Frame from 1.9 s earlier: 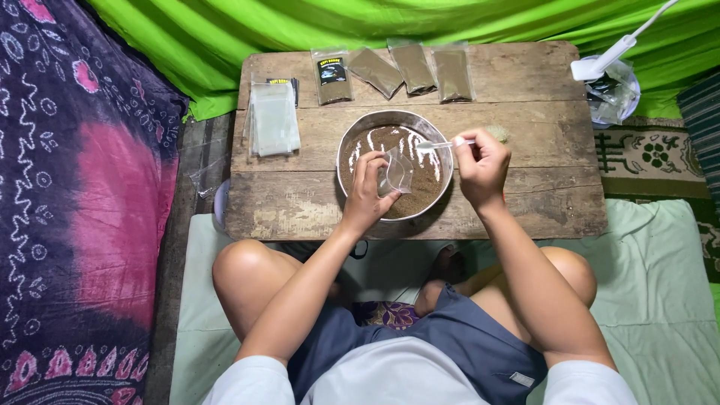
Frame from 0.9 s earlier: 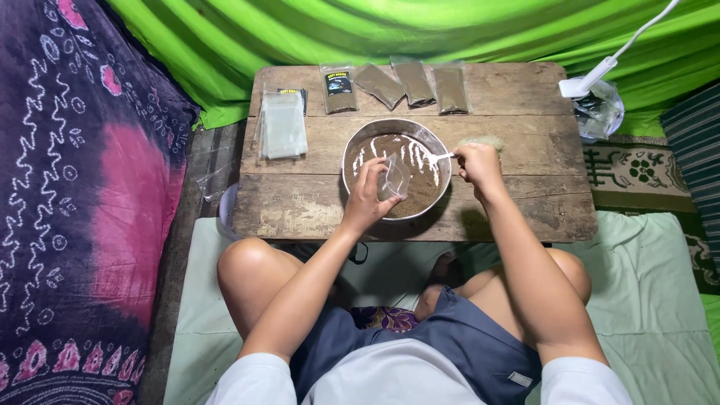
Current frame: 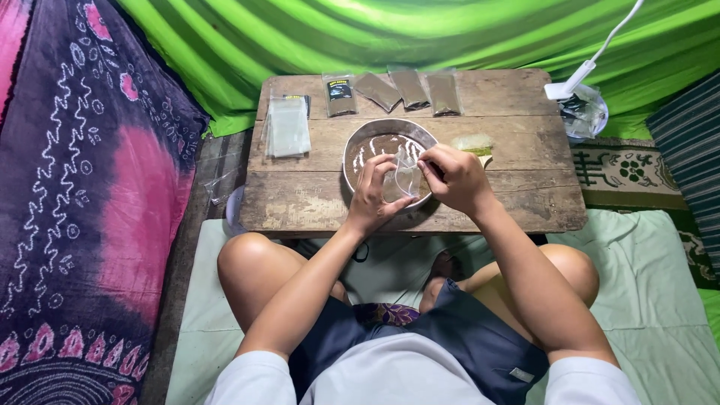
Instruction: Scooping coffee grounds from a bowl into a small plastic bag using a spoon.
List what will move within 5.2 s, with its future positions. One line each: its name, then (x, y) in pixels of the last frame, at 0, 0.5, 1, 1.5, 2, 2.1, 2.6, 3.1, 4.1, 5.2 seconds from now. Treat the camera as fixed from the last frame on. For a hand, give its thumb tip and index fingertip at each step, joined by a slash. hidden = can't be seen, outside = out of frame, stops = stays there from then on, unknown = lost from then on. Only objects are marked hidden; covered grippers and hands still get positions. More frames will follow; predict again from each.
small clear plastic bag: (405, 177) (402, 178) (387, 181) (391, 176) (393, 177) (394, 178) (397, 179) (385, 170) (387, 172) (393, 177)
small metal spoon: (413, 165) (421, 166) (412, 200) (415, 201) (439, 173) (440, 162) (405, 165) (399, 192) (401, 205) (406, 212)
left hand: (415, 197)/(395, 170) (413, 199)/(393, 171) (404, 194)/(379, 174) (406, 190)/(383, 168) (405, 194)/(386, 171) (406, 194)/(387, 172) (406, 194)/(391, 171) (397, 184)/(375, 163) (401, 188)/(380, 166) (404, 195)/(388, 171)
right hand: (424, 162)/(422, 162) (433, 157)/(430, 160) (419, 190)/(420, 192) (418, 195)/(419, 197) (451, 164)/(447, 165) (456, 155)/(450, 156) (417, 164)/(412, 165) (411, 187)/(409, 190) (404, 203)/(408, 207) (409, 207)/(410, 210)

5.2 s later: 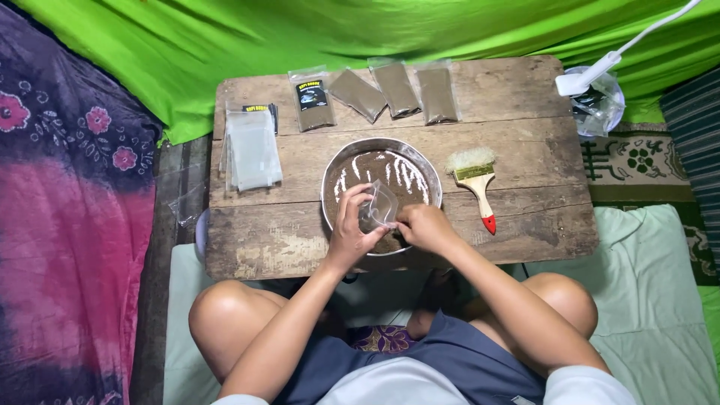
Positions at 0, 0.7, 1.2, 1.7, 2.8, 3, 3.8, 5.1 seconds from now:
small metal spoon: (396, 230) (401, 220) (400, 215) (428, 191) (427, 184) (411, 199) (400, 219) (395, 224)
right hand: (400, 225)/(401, 227) (401, 223)/(399, 220) (402, 214)/(401, 214) (442, 181)/(436, 181) (445, 178)/(439, 181) (417, 191)/(415, 194) (400, 221)/(400, 221) (401, 226)/(398, 227)

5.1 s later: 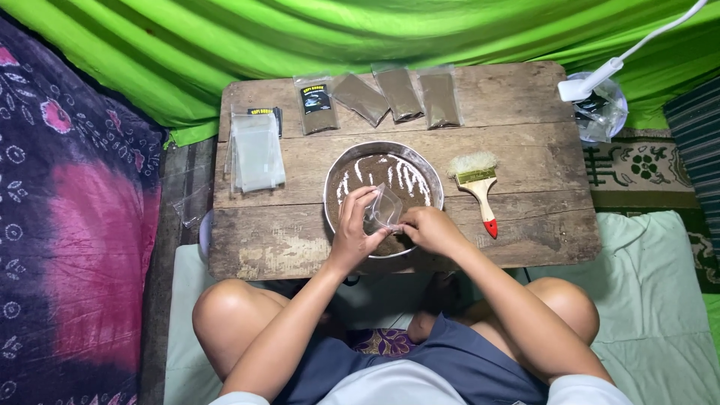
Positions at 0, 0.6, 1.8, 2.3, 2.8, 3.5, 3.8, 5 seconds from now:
small metal spoon: (399, 226) (403, 220) (431, 187) (412, 197) (412, 208) (427, 200) (432, 192) (406, 206)
right hand: (405, 228)/(402, 229) (408, 218)/(407, 217) (447, 177)/(439, 176) (430, 196)/(423, 196) (413, 213)/(407, 214) (436, 191)/(432, 194) (444, 182)/(437, 183) (418, 207)/(411, 210)

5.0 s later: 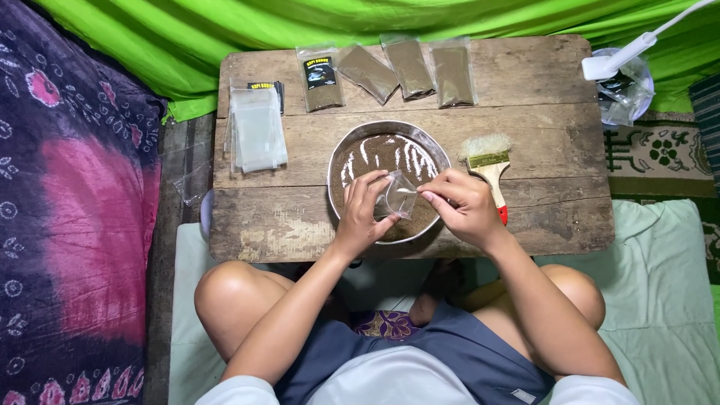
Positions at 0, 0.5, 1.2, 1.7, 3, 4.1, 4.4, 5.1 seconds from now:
small metal spoon: (414, 191) (415, 192) (418, 196) (438, 179) (426, 191) (432, 170) (433, 192) (410, 203)
right hand: (426, 192)/(419, 195) (426, 193)/(421, 195) (428, 192)/(422, 194) (457, 172)/(449, 177) (435, 182)/(429, 184) (454, 165)/(441, 166) (455, 188)/(443, 190) (421, 201)/(415, 205)

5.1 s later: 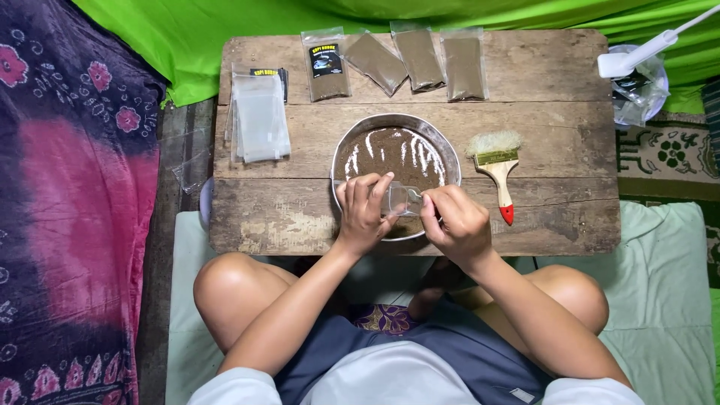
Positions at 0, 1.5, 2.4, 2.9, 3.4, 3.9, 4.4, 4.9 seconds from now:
small clear plastic bag: (399, 199) (404, 200) (391, 197) (367, 182) (375, 187) (389, 196) (391, 190) (398, 196)
small metal spoon: (417, 195) (423, 203) (442, 184) (417, 190) (424, 188) (418, 197) (444, 174) (416, 188)
left hand: (408, 204)/(392, 172) (410, 208)/(399, 169) (412, 208)/(385, 164) (395, 194)/(350, 149) (405, 203)/(366, 151) (408, 209)/(382, 163) (404, 202)/(384, 161) (404, 205)/(393, 165)
right hand: (429, 194)/(423, 197) (442, 209)/(435, 214) (457, 179)/(452, 179) (426, 190)/(422, 186) (430, 185)/(426, 181) (424, 192)/(420, 190) (459, 164)/(455, 161) (433, 186)/(425, 183)

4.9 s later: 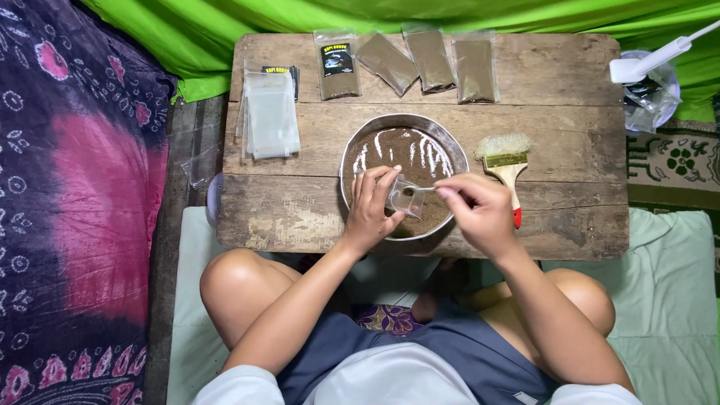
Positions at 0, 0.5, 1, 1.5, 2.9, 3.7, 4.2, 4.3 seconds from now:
small clear plastic bag: (405, 197) (406, 201) (408, 202) (392, 190) stops
small metal spoon: (424, 189) (411, 203) (412, 202) (449, 181) hidden (421, 207) (426, 207) (432, 205)
left hand: (411, 206)/(401, 166) (418, 210)/(405, 171) (418, 211)/(409, 173) (407, 197)/(385, 159) stops
right hand: (441, 188)/(434, 185) (424, 206)/(420, 205) (423, 204)/(420, 205) (473, 174)/(465, 174) (420, 227)/(421, 226) (429, 204)/(429, 202) (433, 200)/(437, 199) (442, 197)/(441, 196)

